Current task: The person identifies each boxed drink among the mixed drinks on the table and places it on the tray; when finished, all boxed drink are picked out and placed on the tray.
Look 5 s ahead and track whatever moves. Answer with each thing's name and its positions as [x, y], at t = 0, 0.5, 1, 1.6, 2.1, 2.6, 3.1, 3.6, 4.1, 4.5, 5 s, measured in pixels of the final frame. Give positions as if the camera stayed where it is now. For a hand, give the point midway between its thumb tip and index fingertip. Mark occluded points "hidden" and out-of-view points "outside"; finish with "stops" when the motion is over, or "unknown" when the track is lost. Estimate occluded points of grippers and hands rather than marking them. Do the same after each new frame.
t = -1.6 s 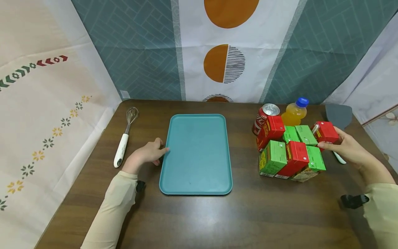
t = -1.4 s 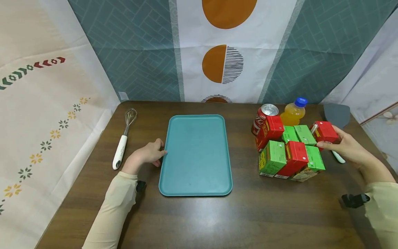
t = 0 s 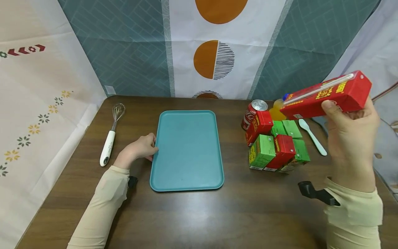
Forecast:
red drink carton: [326, 96] [235, 99] [188, 105] [165, 112] stops
green carton with food picture: [298, 156] [298, 156] [298, 156] [298, 156] [298, 156] [298, 156] [298, 156] [298, 156] [298, 156] [298, 156] [302, 165]
right hand: [334, 90] [236, 92] [188, 96] [165, 103] [166, 103] [181, 112] [233, 144] [291, 151] [292, 156] [291, 154] [302, 162]

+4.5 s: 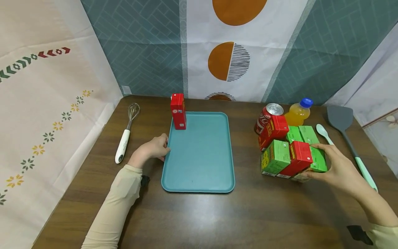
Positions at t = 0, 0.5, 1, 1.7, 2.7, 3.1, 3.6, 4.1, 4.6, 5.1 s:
green carton with food picture: [316, 164] [320, 173] [315, 191] [249, 133] [202, 113] [197, 115] stops
right hand: [308, 161] [320, 170] [314, 192] [245, 134] [197, 108] [191, 108] [196, 108] [228, 119] [284, 142] [314, 135]

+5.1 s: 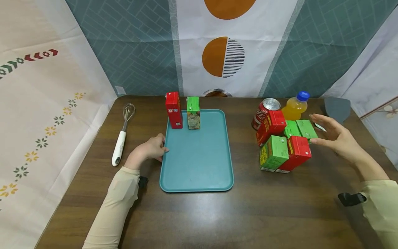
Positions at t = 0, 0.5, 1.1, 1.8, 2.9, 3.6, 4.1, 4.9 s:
light green drink carton: [307, 129] [307, 130] [319, 126] [319, 116] [221, 110] [214, 113] stops
right hand: [312, 129] [304, 134] [319, 125] [325, 115] [221, 104] [214, 108] [215, 108] [223, 119]

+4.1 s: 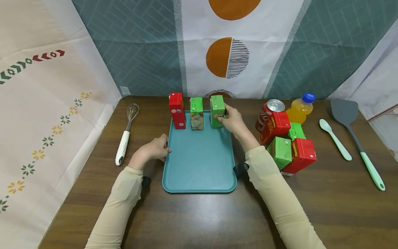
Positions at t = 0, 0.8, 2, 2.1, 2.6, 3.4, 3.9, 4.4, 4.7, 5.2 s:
red drink carton: [301, 155] [301, 155] [300, 156] [301, 157] [301, 158] [313, 168] [279, 169] [218, 145] [197, 139] [180, 133]
right hand: [218, 109] [226, 120] [303, 154] [302, 155] [302, 156] [318, 167] [285, 165] [218, 140] [195, 133] [177, 125]

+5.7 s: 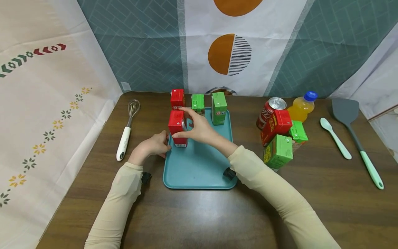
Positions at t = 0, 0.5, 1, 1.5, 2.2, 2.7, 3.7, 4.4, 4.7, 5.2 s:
light green drink carton: [278, 151] [278, 151] [278, 151] [278, 155] [278, 158] [269, 151] [210, 133] [200, 132] stops
right hand: [175, 120] [196, 127] [251, 137] [278, 149] [278, 154] [268, 147] [205, 127] [194, 126] [194, 126] [208, 121]

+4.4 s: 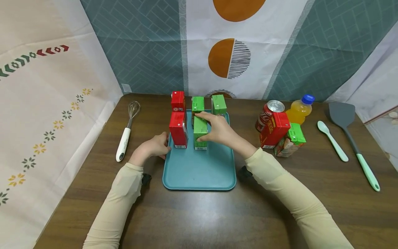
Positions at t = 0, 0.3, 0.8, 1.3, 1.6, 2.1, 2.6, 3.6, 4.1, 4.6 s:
green carton with food picture: [292, 140] [292, 140] [292, 140] [292, 140] [292, 140] [292, 140] [291, 138] [294, 141] [262, 141] [232, 134]
right hand: [194, 127] [194, 127] [208, 122] [256, 126] [286, 124] [296, 131] [290, 132] [296, 140] [261, 139] [230, 129]

